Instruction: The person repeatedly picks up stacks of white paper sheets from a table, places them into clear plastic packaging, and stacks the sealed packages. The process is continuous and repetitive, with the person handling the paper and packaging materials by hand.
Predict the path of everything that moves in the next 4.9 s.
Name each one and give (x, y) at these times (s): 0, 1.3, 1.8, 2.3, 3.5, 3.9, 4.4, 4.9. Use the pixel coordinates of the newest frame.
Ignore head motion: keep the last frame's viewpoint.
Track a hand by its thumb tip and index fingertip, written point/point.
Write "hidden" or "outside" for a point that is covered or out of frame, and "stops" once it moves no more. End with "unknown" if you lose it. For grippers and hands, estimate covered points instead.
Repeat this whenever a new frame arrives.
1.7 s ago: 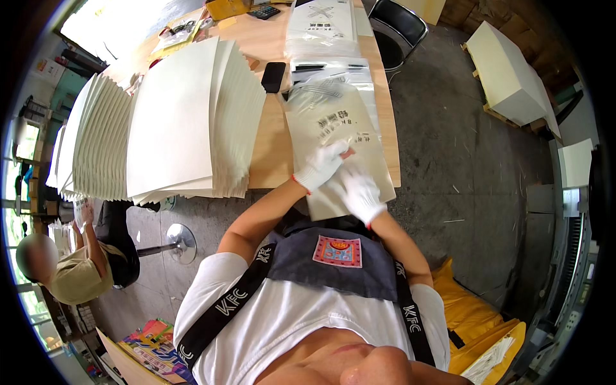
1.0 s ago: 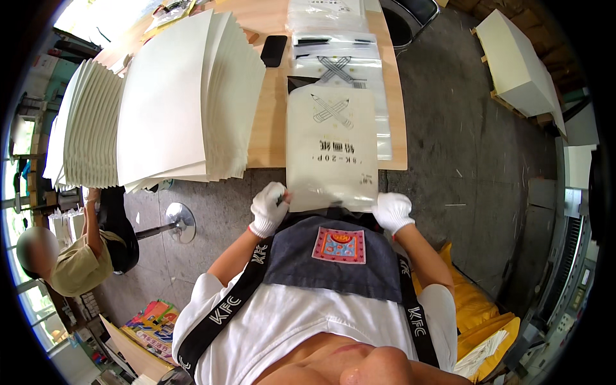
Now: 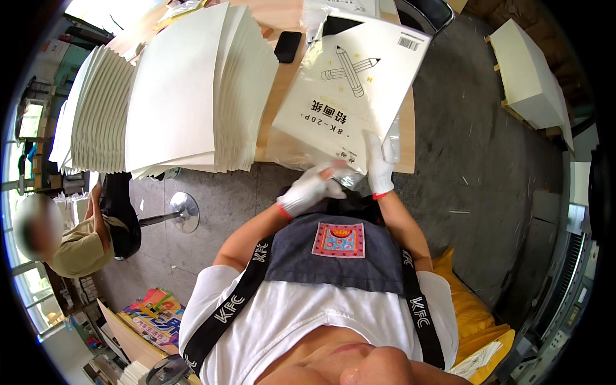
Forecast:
clear printed plastic bag: (350, 94) outside outside stops
bundle of white paper sheets: (352, 89) outside outside stops
clear printed plastic bag: (353, 69) (353, 69) (353, 69) (355, 89) (353, 99) (350, 98) (315, 106) (315, 106)
bundle of white paper sheets: (174, 92) (174, 92) (174, 92) (174, 92) (174, 92) (174, 92) (174, 92) (189, 102)
left hand: (331, 167)/(343, 169) outside (305, 15)/(291, 8) (350, 142)/(346, 136) (371, 87)/(377, 81) (355, 101)/(357, 82) (228, 166)/(224, 172) (202, 188)/(207, 177)
right hand: (375, 135)/(373, 125) outside (366, 22)/(366, 25) (406, 127)/(400, 125) (365, 119)/(365, 119) (350, 124)/(345, 116) (225, 149)/(213, 135) (249, 142)/(244, 136)

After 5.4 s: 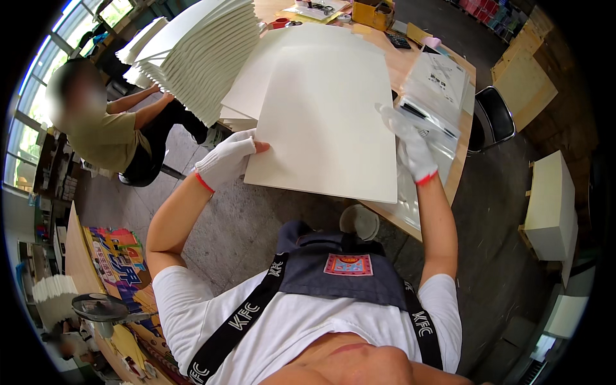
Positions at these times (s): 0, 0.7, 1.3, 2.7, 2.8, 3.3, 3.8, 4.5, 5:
clear printed plastic bag: (433, 154) (433, 154) (433, 166) (408, 177) (402, 181) (392, 202) (420, 176) (415, 189) (422, 190)
bundle of white paper sheets: (325, 123) (476, 179) (428, 216) (392, 198) (387, 196) (386, 203) (421, 170) (415, 185) (423, 187)
left hand: (268, 143)/(279, 137) (398, 237)/(427, 213) (431, 153)/(446, 148) (365, 210)/(371, 205) (350, 198)/(349, 194) (329, 226)/(322, 225) (320, 197)/(318, 193) (341, 223)/(338, 227) (404, 202)/(397, 206)
right hand: (393, 121)/(382, 110) (445, 209)/(450, 201) (423, 257)/(429, 260) (418, 232)/(422, 232) (407, 242)/(409, 246) (407, 245)/(403, 247) (428, 218)/(426, 211) (420, 233)/(415, 231) (410, 241)/(403, 234)

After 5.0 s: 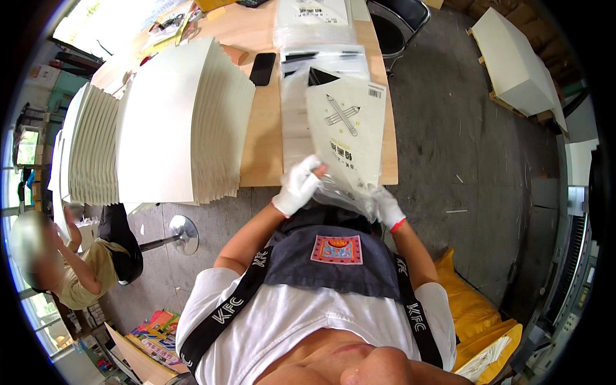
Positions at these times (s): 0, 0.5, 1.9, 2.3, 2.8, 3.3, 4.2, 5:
clear printed plastic bag: (345, 137) outside (313, 13) stops
bundle of white paper sheets: (346, 131) outside (313, 8) stops
clear printed plastic bag: (298, 106) (298, 106) (327, 102) (328, 110) (331, 111) (330, 108) (323, 114) (289, 127)
bundle of white paper sheets: (159, 123) (159, 123) (159, 123) (159, 123) (159, 123) (159, 123) (159, 123) (161, 138)
left hand: (325, 169)/(322, 175) (333, 48)/(327, 54) (331, 160)/(328, 157) (334, 162)/(327, 159) (329, 135)/(331, 138) (335, 121)/(335, 125) (324, 125)/(326, 103) (212, 212)/(220, 204)
right hand: (370, 187)/(361, 183) (385, 51)/(374, 43) (374, 144)/(370, 138) (365, 178)/(362, 168) (338, 148)/(331, 148) (351, 125)/(343, 130) (339, 141)/(339, 134) (207, 188)/(195, 187)

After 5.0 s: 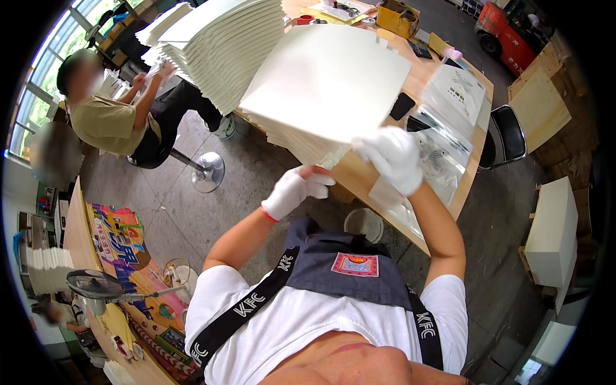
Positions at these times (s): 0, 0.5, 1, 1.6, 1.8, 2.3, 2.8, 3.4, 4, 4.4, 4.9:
clear printed plastic bag: (435, 164) (435, 164) (435, 164) (445, 182) (453, 177) (451, 174) (431, 185) (408, 202) (405, 202) (445, 173) (506, 124)
bundle of white paper sheets: (325, 85) (333, 136) (437, 143) (466, 244) (443, 226) (428, 222) (416, 205) (401, 207) (403, 200) (448, 169) (512, 120)
left hand: (314, 172)/(324, 171) (278, 152)/(288, 146) (385, 234)/(400, 172) (454, 181)/(465, 167) (460, 170)/(471, 162) (430, 227)/(439, 236) (430, 213)/(434, 214) (354, 211)/(353, 208) (346, 209)/(344, 207) (391, 223)/(394, 222) (434, 158)/(441, 159)
right hand: (362, 152)/(355, 143) (395, 148)/(388, 131) (411, 200)/(430, 171) (441, 279)/(450, 274) (428, 272)/(435, 273) (437, 223)/(432, 215) (401, 228)/(416, 216) (406, 260)/(403, 272) (407, 247)/(403, 238) (434, 218)/(435, 212) (530, 180)/(531, 170)

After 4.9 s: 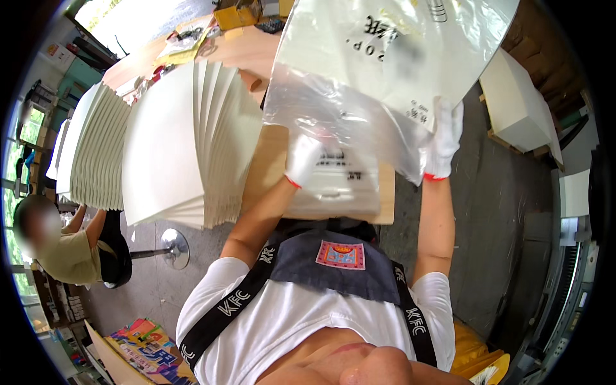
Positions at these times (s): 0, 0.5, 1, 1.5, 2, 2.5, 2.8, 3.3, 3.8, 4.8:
clear printed plastic bag: (375, 53) outside (331, 44) stops
bundle of white paper sheets: (385, 40) outside (331, 40) stops
clear printed plastic bag: (337, 173) (337, 173) (337, 173) (329, 150) (331, 147) (334, 143) (336, 148) (335, 147) (322, 154) (322, 154)
bundle of white paper sheets: (161, 144) (161, 144) (161, 144) (161, 144) (161, 144) (161, 144) (161, 144) (161, 144) (161, 144) (213, 177)
left hand: (322, 139)/(331, 134) (297, 10)/(299, 3) (296, 71)/(287, 63) (333, 176)/(332, 174) (334, 189)/(327, 190) (341, 168)/(335, 170) (323, 124)/(328, 119) (351, 153)/(357, 137) (239, 221)/(233, 207) (167, 240)/(175, 226)
right hand: (446, 99)/(443, 83) (392, 4)/(388, 7) (356, 60)/(357, 66) (379, 171)/(375, 167) (370, 216)/(366, 211) (349, 167)/(341, 169) (356, 195)/(357, 195) (330, 166)/(329, 156) (238, 172)/(249, 183) (240, 158)/(230, 145)

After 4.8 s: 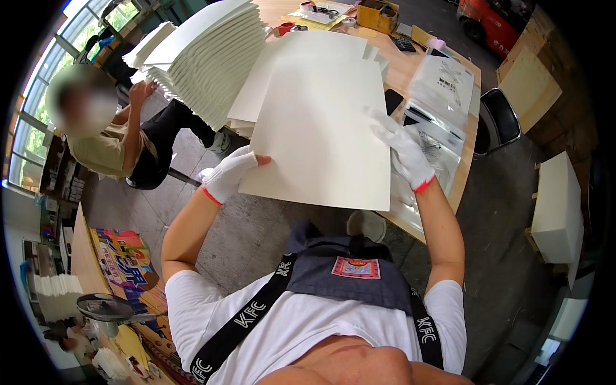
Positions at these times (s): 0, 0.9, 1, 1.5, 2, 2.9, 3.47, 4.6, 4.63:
clear printed plastic bag: (433, 159) (431, 177) (431, 175) (441, 161) (447, 180) (414, 191) (404, 210) (485, 159) (486, 159)
bundle of white paper sheets: (322, 133) (484, 230) (470, 237) (443, 215) (428, 230) (401, 208) (399, 211) (488, 155) (490, 155)
left hand: (268, 156)/(277, 151) (438, 178)/(445, 157) (446, 177)/(454, 162) (456, 151)/(463, 149) (409, 240)/(417, 240) (395, 235)/(401, 232) (341, 230)/(340, 228) (423, 230)/(424, 228) (422, 216)/(423, 214)
right hand: (378, 126)/(369, 113) (457, 261)/(459, 262) (450, 266)/(451, 271) (437, 266)/(443, 271) (442, 242)/(433, 237) (428, 232)/(433, 232) (387, 287)/(393, 296) (487, 201)/(492, 192) (491, 199)/(494, 190)

